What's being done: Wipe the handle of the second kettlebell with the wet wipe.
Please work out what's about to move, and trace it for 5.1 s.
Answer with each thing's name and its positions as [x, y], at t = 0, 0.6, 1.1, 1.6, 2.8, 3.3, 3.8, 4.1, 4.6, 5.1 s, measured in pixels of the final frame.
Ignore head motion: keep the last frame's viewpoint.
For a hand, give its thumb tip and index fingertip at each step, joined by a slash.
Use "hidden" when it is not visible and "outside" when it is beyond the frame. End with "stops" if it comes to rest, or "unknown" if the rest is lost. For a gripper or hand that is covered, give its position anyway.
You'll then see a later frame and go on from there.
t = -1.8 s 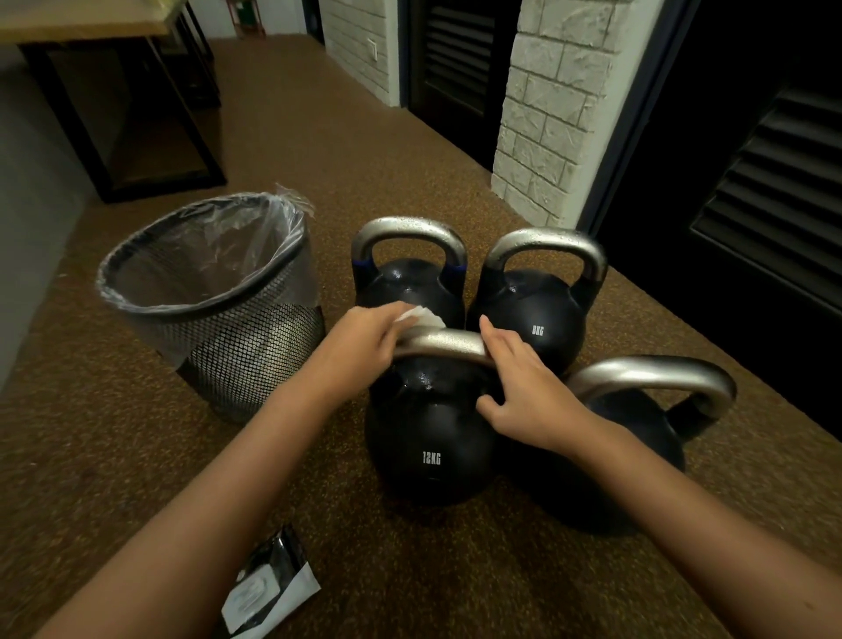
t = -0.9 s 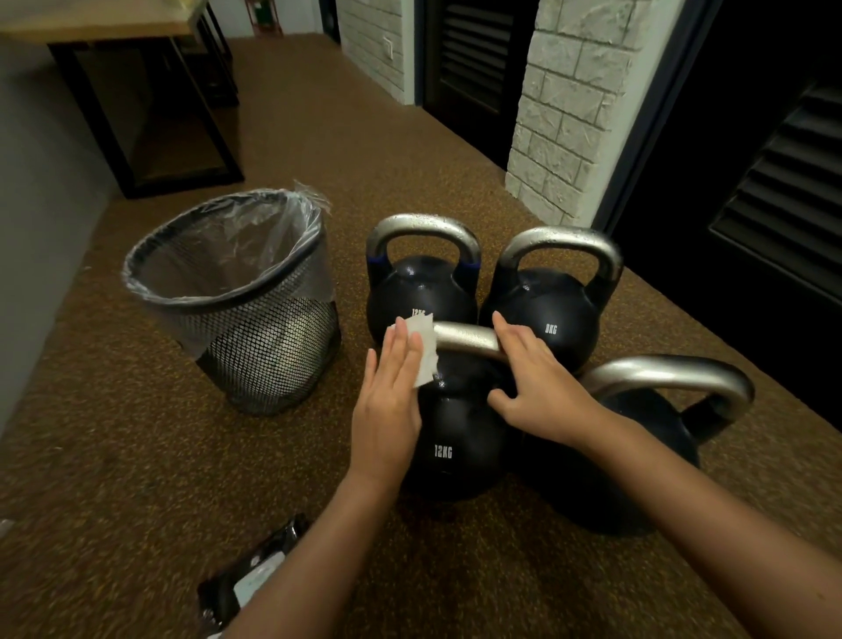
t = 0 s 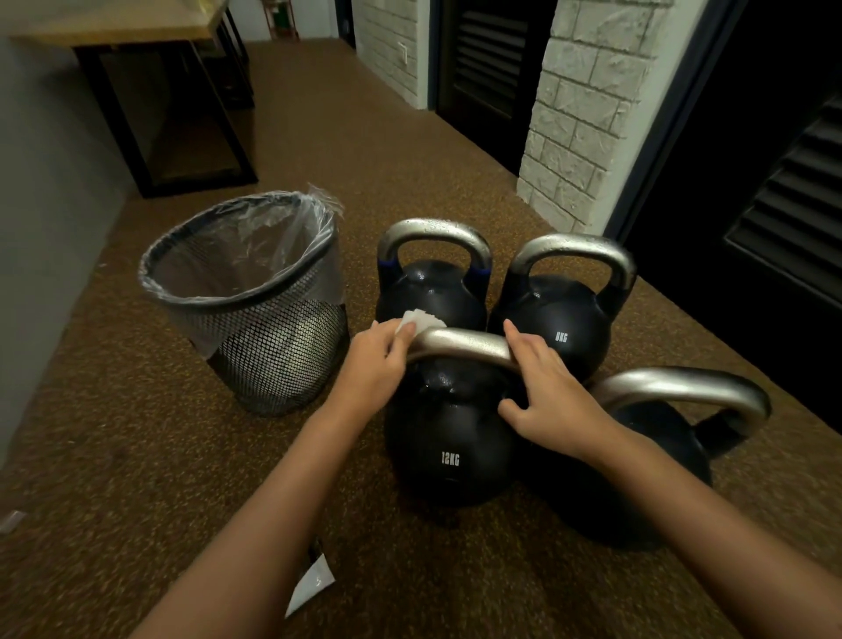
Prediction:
white wet wipe: [421, 323] [438, 323] [420, 321] [424, 328] [423, 350] [410, 356] [403, 359] [427, 346] [443, 341] [448, 334]
left hand: [409, 322]/[419, 339] [429, 326]/[443, 310] [416, 321]/[426, 336] [412, 338]/[433, 318] [428, 377]/[414, 330] [424, 353]/[400, 341] [422, 361]/[398, 342] [441, 372]/[427, 323] [441, 367]/[439, 313] [436, 347]/[451, 318]

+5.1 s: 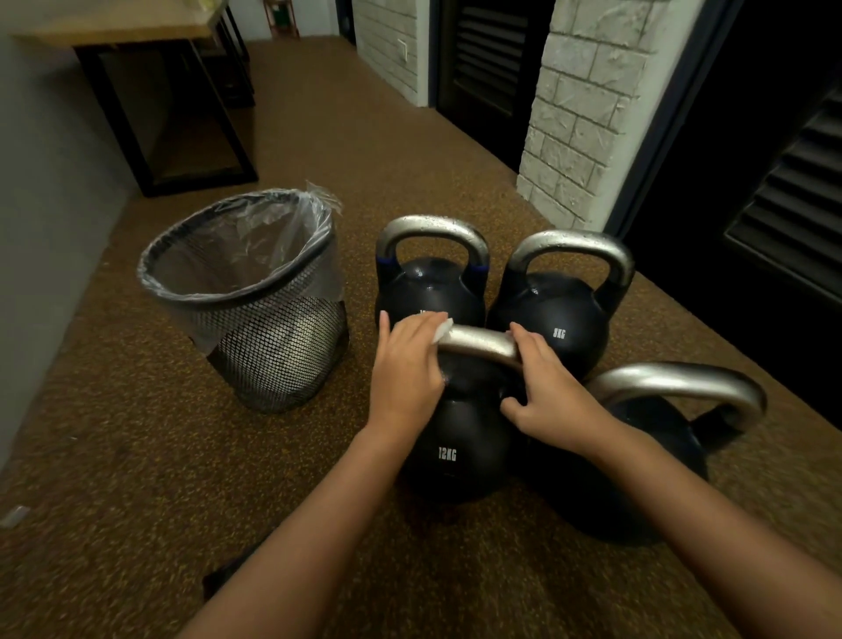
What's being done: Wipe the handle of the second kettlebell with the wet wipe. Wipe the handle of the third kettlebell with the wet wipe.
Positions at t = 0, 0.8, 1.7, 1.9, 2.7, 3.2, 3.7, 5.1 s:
white wet wipe: [443, 329] [525, 361] [445, 343] [430, 346] [469, 301] [552, 249] [678, 258] [639, 270]
left hand: [432, 342]/[447, 313] [500, 367]/[522, 338] [425, 360]/[443, 314] [419, 367]/[429, 316] [454, 294]/[468, 295] [539, 226]/[540, 226] [581, 223]/[574, 216] [576, 239]/[577, 222]
right hand: [496, 396]/[507, 315] [531, 370]/[537, 302] [482, 373]/[511, 313] [483, 373]/[512, 315] [518, 360]/[514, 301] [549, 246]/[545, 244] [686, 257]/[686, 241] [650, 274]/[636, 253]

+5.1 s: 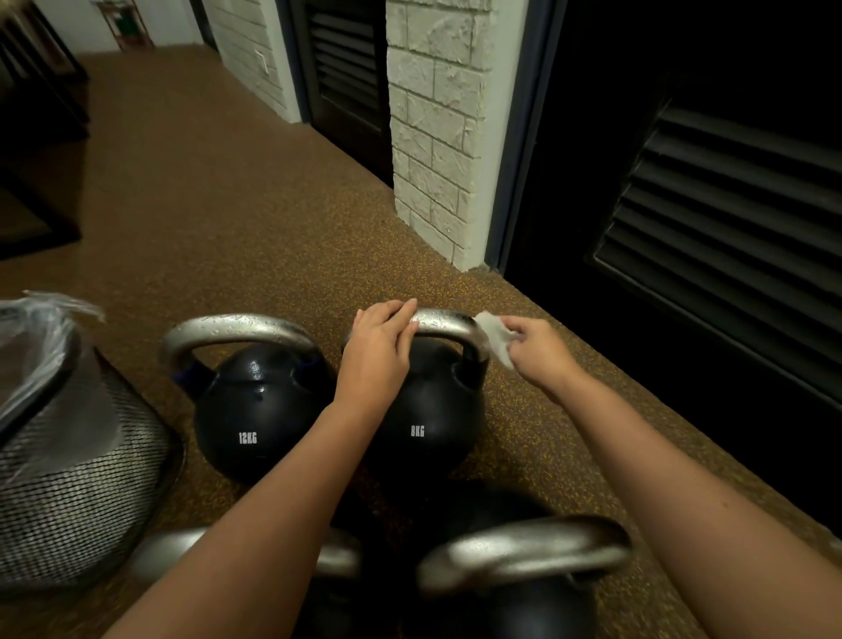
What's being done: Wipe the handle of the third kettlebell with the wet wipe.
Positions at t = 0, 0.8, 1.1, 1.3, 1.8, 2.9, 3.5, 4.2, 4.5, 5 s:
white wet wipe: [496, 337] [490, 337] [500, 325] [496, 331] [478, 325] [486, 338] [479, 322] [464, 318] [455, 316] [472, 318]
right hand: [508, 344]/[492, 315] [493, 330]/[478, 317] [512, 312]/[507, 308] [503, 323]/[494, 314] [485, 348]/[470, 318] [462, 369]/[471, 350] [466, 362]/[485, 321] [481, 334]/[460, 303] [474, 335]/[463, 313] [486, 335]/[470, 312]

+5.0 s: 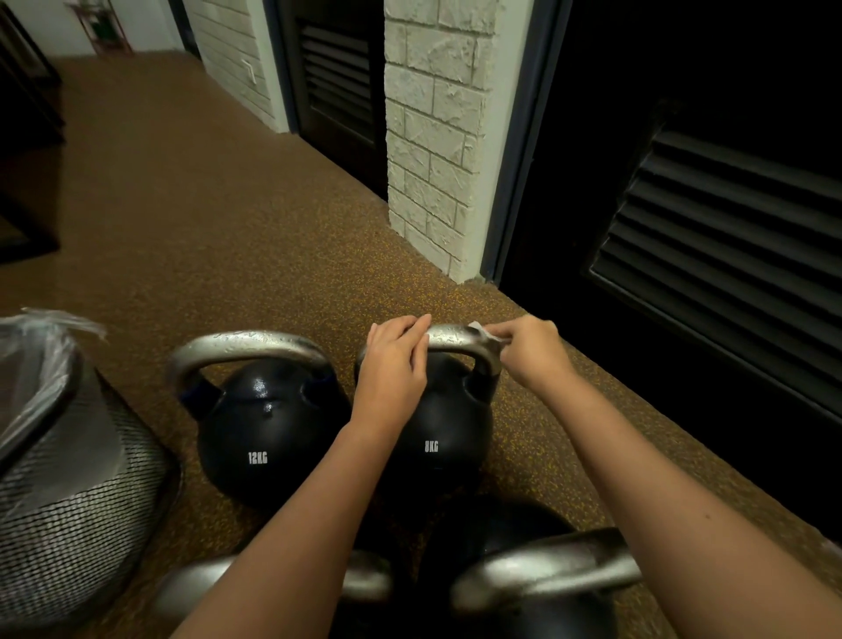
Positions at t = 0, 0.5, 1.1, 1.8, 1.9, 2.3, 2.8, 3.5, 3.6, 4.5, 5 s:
white wet wipe: [484, 332] [470, 327] [475, 334] [472, 336] [481, 344] [486, 341] [468, 324] [460, 329] [463, 330] hidden hidden
right hand: [498, 349]/[481, 326] [484, 346]/[468, 316] [496, 363]/[479, 331] [478, 375]/[468, 332] [485, 387]/[476, 347] [488, 376]/[480, 342] [482, 332]/[455, 330] [486, 346]/[458, 320] [490, 350]/[461, 320] unknown

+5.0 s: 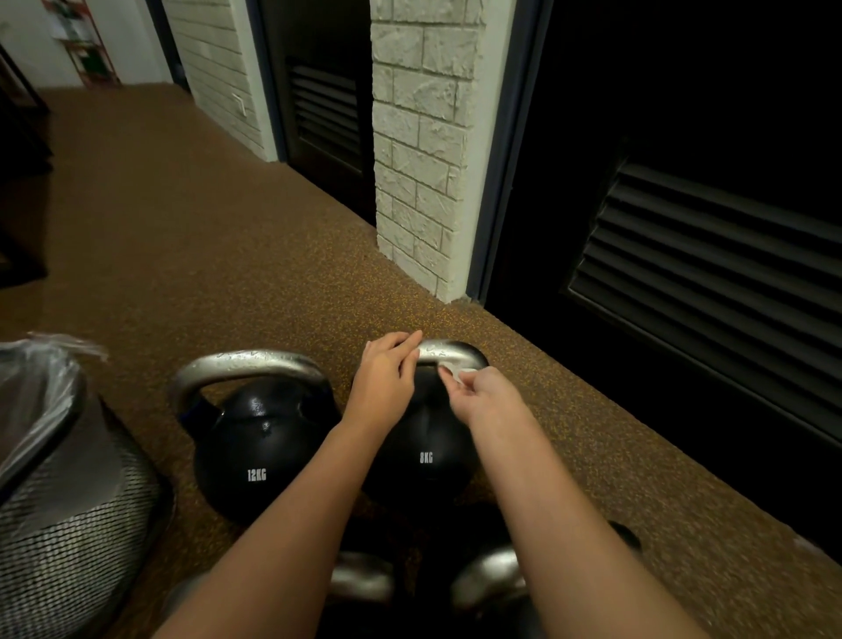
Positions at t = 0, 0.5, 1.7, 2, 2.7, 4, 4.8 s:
white wet wipe: hidden [476, 367] [482, 353] [448, 338] [444, 338] [447, 352] [433, 355]
left hand: [412, 352]/[417, 330] [412, 350]/[418, 330] [412, 350]/[417, 328] [412, 353]/[419, 331] [411, 355]/[417, 332] [452, 364]/[436, 323] [432, 364]/[432, 352]

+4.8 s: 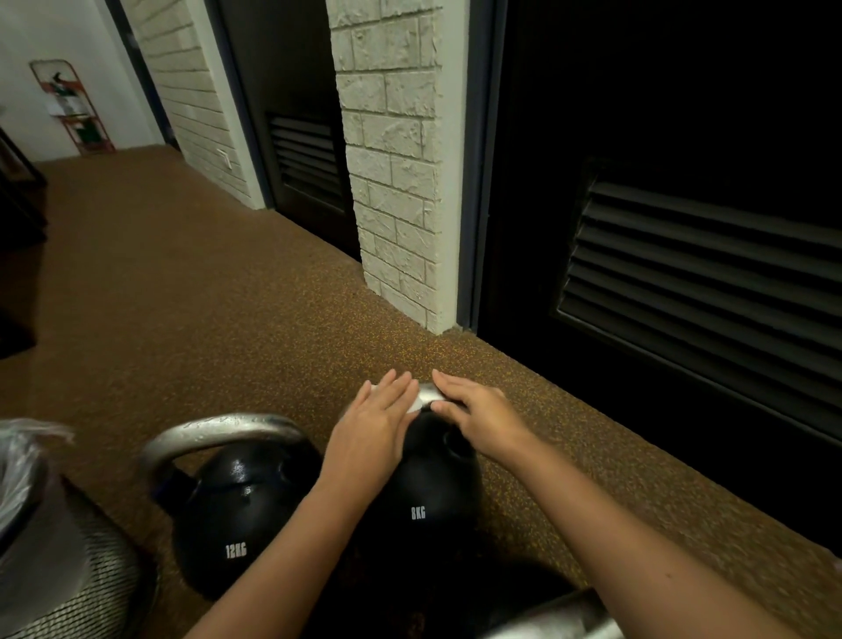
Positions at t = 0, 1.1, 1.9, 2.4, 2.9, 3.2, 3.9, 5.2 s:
white wet wipe: [413, 402] [398, 389] [397, 398] [400, 391] [405, 425] [403, 401] [434, 396] [367, 384]
left hand: [412, 414]/[413, 398] [389, 397]/[400, 386] [388, 409]/[401, 390] [390, 402]/[405, 375] [374, 469]/[410, 430] [379, 440]/[415, 399] [420, 402]/[431, 368] [371, 375]/[364, 405]
right hand: [432, 403]/[431, 367] [432, 416]/[432, 361] [429, 420]/[431, 363] [432, 415]/[430, 361] [433, 419]/[430, 363] [434, 415]/[431, 362] [439, 420]/[430, 368] [434, 414]/[431, 363]

